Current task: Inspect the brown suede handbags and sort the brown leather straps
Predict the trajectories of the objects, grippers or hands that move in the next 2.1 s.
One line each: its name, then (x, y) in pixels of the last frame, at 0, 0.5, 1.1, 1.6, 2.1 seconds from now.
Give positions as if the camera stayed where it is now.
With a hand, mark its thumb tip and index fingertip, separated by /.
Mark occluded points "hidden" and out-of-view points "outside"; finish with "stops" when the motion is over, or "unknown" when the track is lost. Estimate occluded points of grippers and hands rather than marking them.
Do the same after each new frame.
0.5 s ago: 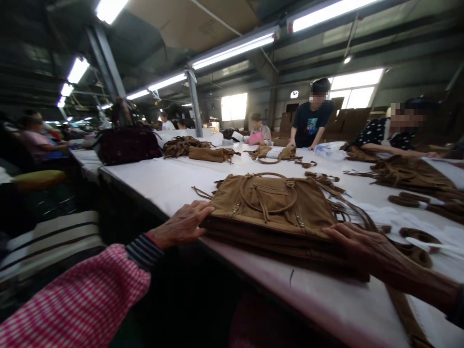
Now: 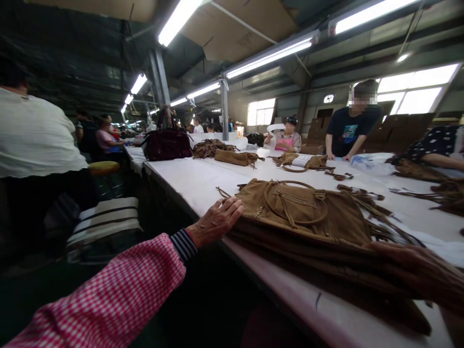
stack of brown suede handbags: (297, 229) (302, 227) (303, 231) (303, 229) (307, 227)
left hand: (231, 220)/(243, 209) (232, 216)/(243, 207) (247, 238)/(257, 237) (248, 237)/(255, 233) (250, 229)/(255, 227)

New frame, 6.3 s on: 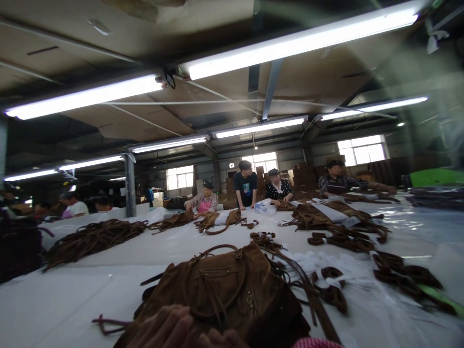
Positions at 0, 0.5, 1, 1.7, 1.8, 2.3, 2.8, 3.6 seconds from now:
stack of brown suede handbags: hidden (219, 313) (225, 323) (223, 320) (223, 319) (215, 318) (218, 314) (219, 324)

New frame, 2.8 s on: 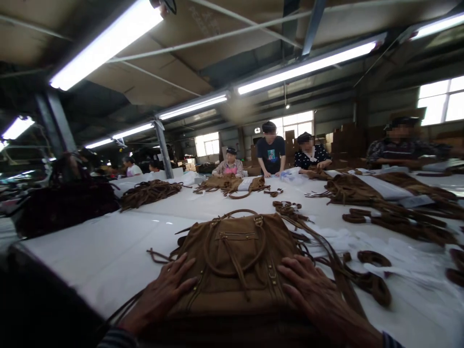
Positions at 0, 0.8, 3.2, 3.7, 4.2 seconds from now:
stack of brown suede handbags: (233, 269) (233, 278) (245, 262) (232, 266) (236, 266)
right hand: (287, 287)/(277, 270) (289, 289)/(278, 275) (241, 219)/(244, 214) (220, 219)/(219, 219) (204, 235)/(203, 225)

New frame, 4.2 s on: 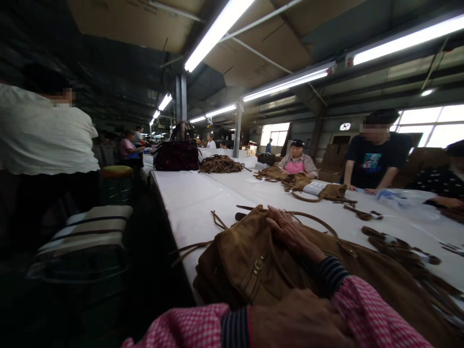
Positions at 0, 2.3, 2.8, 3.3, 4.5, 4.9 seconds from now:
stack of brown suede handbags: (297, 273) (300, 262) (299, 262) (299, 261) (300, 253) (298, 253)
right hand: (268, 218)/(266, 207) (259, 229)/(257, 215) (255, 229)/(253, 218) (256, 227)/(255, 215) stops

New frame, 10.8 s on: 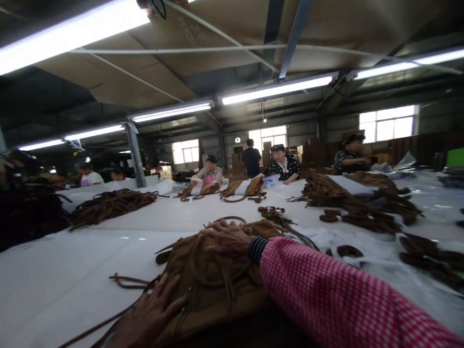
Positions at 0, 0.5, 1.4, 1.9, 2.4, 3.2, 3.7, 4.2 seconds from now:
stack of brown suede handbags: (221, 280) (227, 286) (225, 274) (229, 286) (232, 292) (231, 275) (226, 285) (219, 278)
left hand: (159, 317)/(184, 300) (155, 311)/(185, 293) (157, 302)/(173, 290) (166, 312)/(182, 298) (168, 310)/(185, 296) unknown
right hand: (203, 255)/(201, 235) (280, 290)/(271, 271) (281, 292)/(272, 273) (286, 280)/(275, 271) (281, 289)/(269, 268) (276, 296)/(267, 272) outside/(280, 297) (286, 306)/(266, 278)

